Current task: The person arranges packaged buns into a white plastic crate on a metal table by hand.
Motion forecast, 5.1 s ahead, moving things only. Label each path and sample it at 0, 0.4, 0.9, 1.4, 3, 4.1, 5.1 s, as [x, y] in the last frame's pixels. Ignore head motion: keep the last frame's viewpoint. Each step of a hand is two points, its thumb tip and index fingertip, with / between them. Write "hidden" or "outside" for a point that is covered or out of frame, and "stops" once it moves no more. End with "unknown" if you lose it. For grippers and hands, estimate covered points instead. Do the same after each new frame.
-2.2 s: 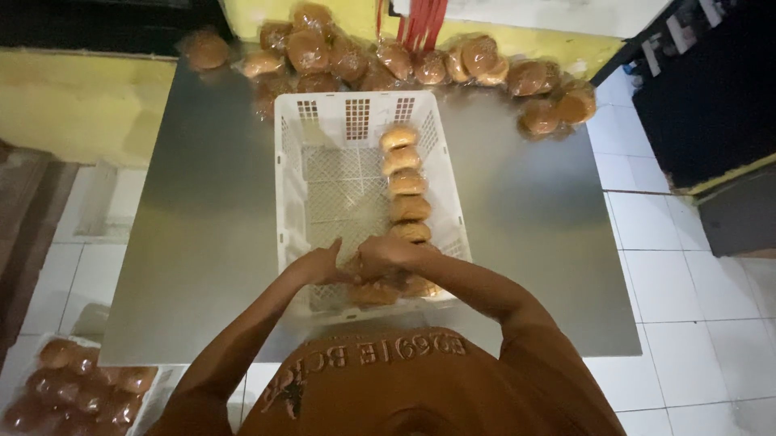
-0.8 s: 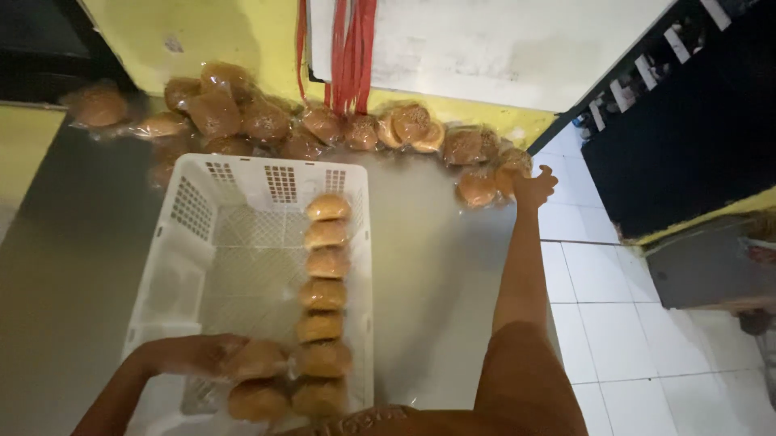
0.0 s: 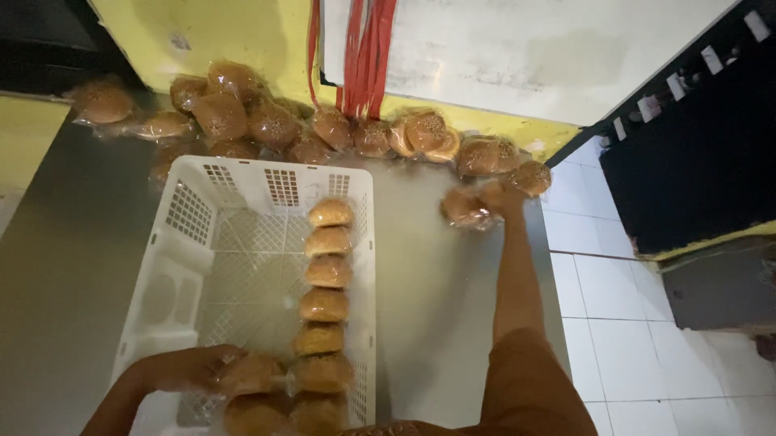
plastic-wrapped bun: [251, 373] [267, 364] [290, 346] [299, 351] [271, 344] stops
plastic-wrapped bun: [493, 196] [435, 219] [450, 233] [300, 295] [282, 308] stops
plastic-wrapped bun: [462, 207] [412, 243] [411, 271] [411, 271] [401, 256] [289, 266] [302, 278]
left hand: [231, 396]/[246, 356] [241, 391]/[262, 339] [274, 360]/[285, 326] [297, 347]/[302, 335] [268, 338]/[275, 292] [277, 328]/[284, 300] [295, 288]/[298, 270]
right hand: [475, 195]/[498, 179] [426, 229]/[442, 202] [465, 234]/[460, 218] [308, 298]/[317, 264] [405, 265]/[412, 256] [295, 278]/[288, 243] [298, 213]/[288, 197]

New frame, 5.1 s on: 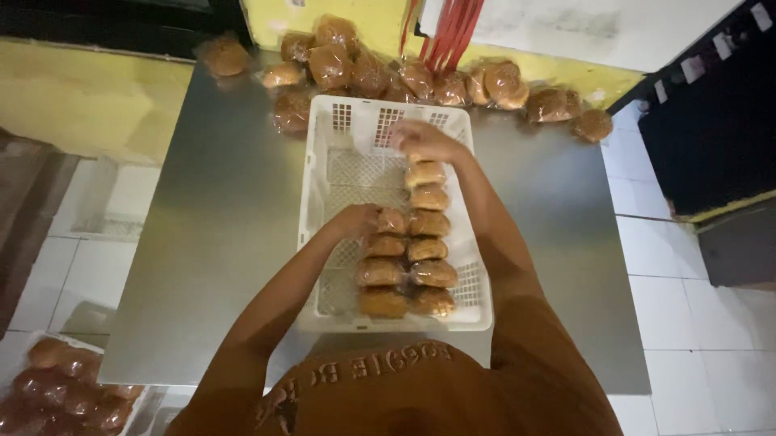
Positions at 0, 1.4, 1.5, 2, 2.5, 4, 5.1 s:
plastic-wrapped bun: [387, 222] [392, 208] [392, 205] [394, 219] [381, 221] stops
plastic-wrapped bun: [369, 73] [372, 51] [379, 46] [394, 176] [388, 199] [375, 198] [380, 190]
plastic-wrapped bun: [281, 75] [281, 75] [281, 75] [281, 75] [281, 75] [281, 75] [392, 156]
left hand: [383, 230]/[380, 215] [372, 238]/[375, 212] [372, 239]/[377, 213] [378, 234]/[377, 225] [375, 211]/[363, 203] [271, 133]/[249, 124] [369, 134]/[364, 134]
right hand: [398, 156]/[387, 142] [360, 51]/[385, 35] [378, 40]/[397, 33] [391, 153]/[394, 146] [395, 181]/[397, 185] [383, 198]/[379, 192] [389, 188]/[375, 185]

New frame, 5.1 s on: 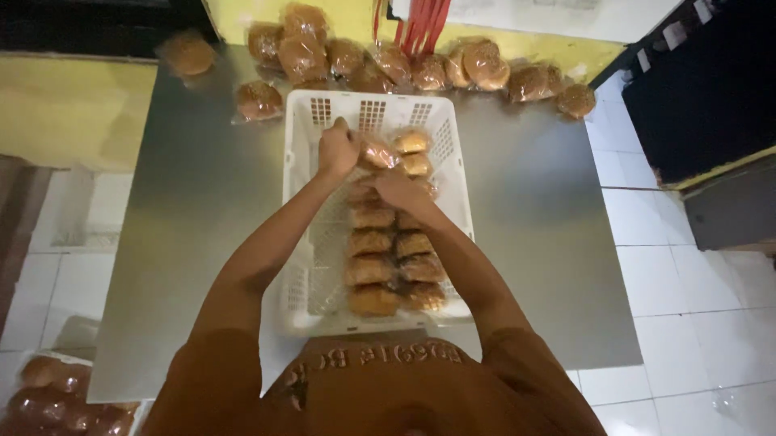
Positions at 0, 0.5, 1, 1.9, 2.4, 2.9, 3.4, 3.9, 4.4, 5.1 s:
plastic-wrapped bun: [366, 190] [363, 183] [363, 210] stops
plastic-wrapped bun: [376, 151] [370, 159] [364, 164] [363, 182] [369, 180] [367, 184] [359, 186] [356, 187] [352, 187] [361, 189]
plastic-wrapped bun: [258, 101] [258, 101] [258, 101] [258, 101] [260, 94] [367, 150] [370, 159] [367, 153] [361, 163] [361, 163]
left hand: [351, 131]/[345, 131] [357, 160]/[344, 153] [356, 154]/[346, 153] [240, 147]/[231, 141] [234, 110]/[230, 100] [363, 148]/[358, 138] [377, 163]/[378, 161] [378, 161]/[379, 152] [275, 90]/[273, 89] [224, 60]/[223, 62]
right hand: [376, 186]/[361, 183] [374, 187]/[366, 173] [369, 178]/[363, 157] [383, 200]/[368, 175] [389, 196]/[373, 173] [383, 194]/[366, 177] [378, 197]/[362, 183] [372, 184]/[367, 178] [368, 181]/[367, 174] [377, 195]/[376, 183]

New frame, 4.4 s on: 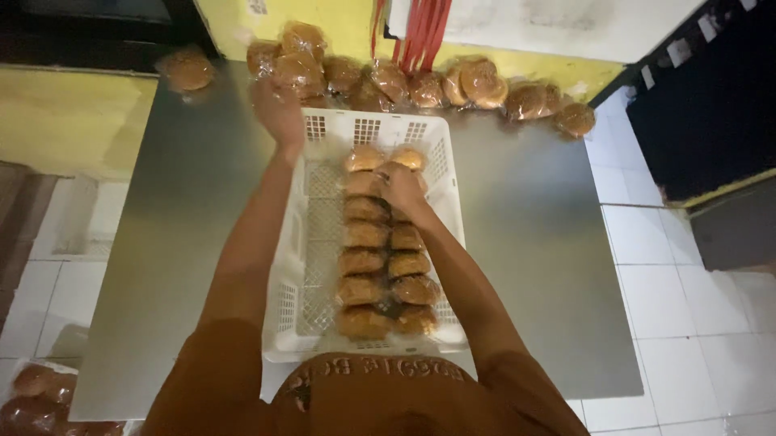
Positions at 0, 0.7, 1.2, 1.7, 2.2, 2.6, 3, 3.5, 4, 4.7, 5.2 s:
white plastic crate: [369, 233] [369, 233] [369, 233] [369, 233] [369, 233] [369, 233] [369, 233] [369, 233] [369, 233] [290, 219] [274, 229]
plastic-wrapped bun: [363, 183] [371, 186] [373, 190] [377, 188] [383, 181] [296, 179] stops
plastic-wrapped bun: [318, 97] [318, 97] [314, 104] [304, 112] [241, 148] [294, 233] [328, 277] [326, 287] [306, 292] [275, 306] [259, 316]
left hand: [292, 86]/[290, 85] [245, 55]/[244, 57] [263, 73]/[264, 76] [286, 117]/[288, 121] [223, 173]/[230, 175] [267, 244]/[268, 238] [319, 279]/[310, 274] [315, 284]/[308, 289] [287, 290]/[282, 290] [245, 301]/[239, 298] [223, 307]/[218, 305]
right hand: [378, 178]/[378, 171] [387, 191]/[386, 179] [386, 193]/[387, 189] [391, 185]/[385, 189] [388, 190]/[384, 178] [321, 272]/[320, 204] [329, 312]/[315, 253] [336, 308]/[319, 276] [301, 312]/[298, 291] [250, 335]/[261, 321] [258, 336]/[270, 327]

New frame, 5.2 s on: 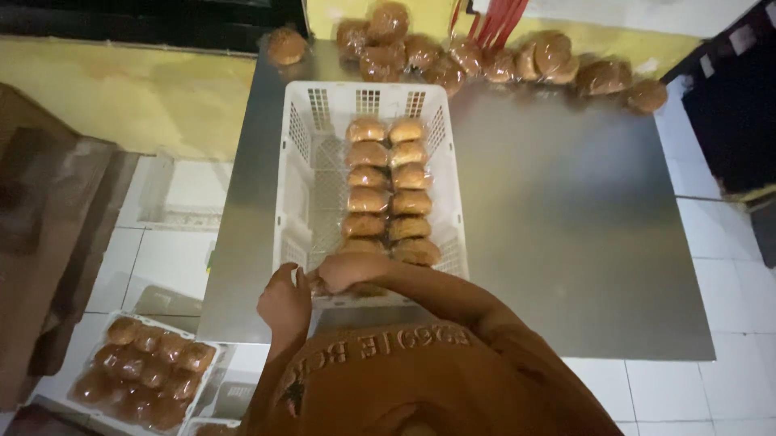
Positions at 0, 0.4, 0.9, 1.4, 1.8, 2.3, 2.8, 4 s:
white plastic crate: [367, 191] [378, 178] [368, 200] [373, 203] [372, 190] [372, 190] [371, 200] [375, 186]
plastic-wrapped bun: [319, 283] [332, 268] [315, 276] stops
plastic-wrapped bun: hidden hidden hidden hidden hidden [478, 117] [519, 179] [328, 218]
left hand: [300, 269]/[294, 267] [298, 258]/[296, 255] [294, 260]/[289, 256] [290, 242]/[280, 221] [283, 233]/[273, 217] [288, 237]/[276, 219] [290, 237]/[278, 213] [297, 219]/[285, 197]
right hand: [331, 299]/[339, 292] [344, 277]/[329, 257] [363, 243]/[348, 221] [464, 122]/[466, 119] [474, 107]/[487, 92] [466, 128]/[481, 108] [508, 172]/[528, 170] [333, 237]/[332, 196]

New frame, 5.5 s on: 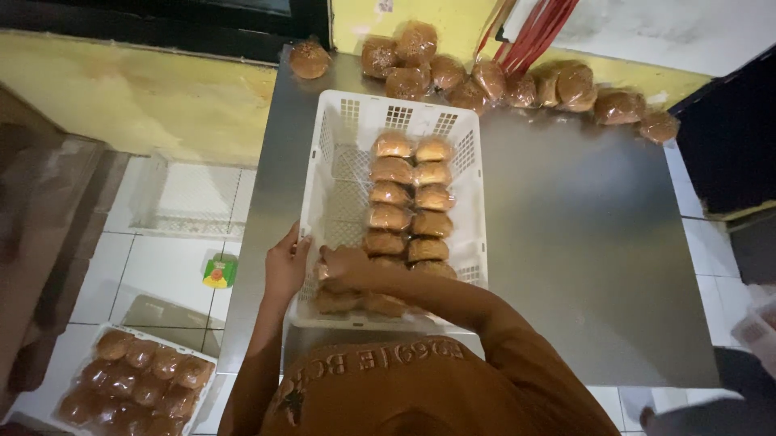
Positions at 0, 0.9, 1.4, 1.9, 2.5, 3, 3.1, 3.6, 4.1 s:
plastic-wrapped bun: [467, 97] [467, 97] [467, 97] [467, 97] [467, 97] [467, 97] [467, 97] [473, 96] [530, 140]
right hand: [324, 284]/[326, 255] [318, 284]/[325, 249] [324, 283]/[319, 278] [351, 286]/[346, 280] [463, 192]/[464, 179] [498, 126]/[497, 136] [484, 118]/[484, 127] [474, 120]/[477, 121] [575, 144]/[562, 135]

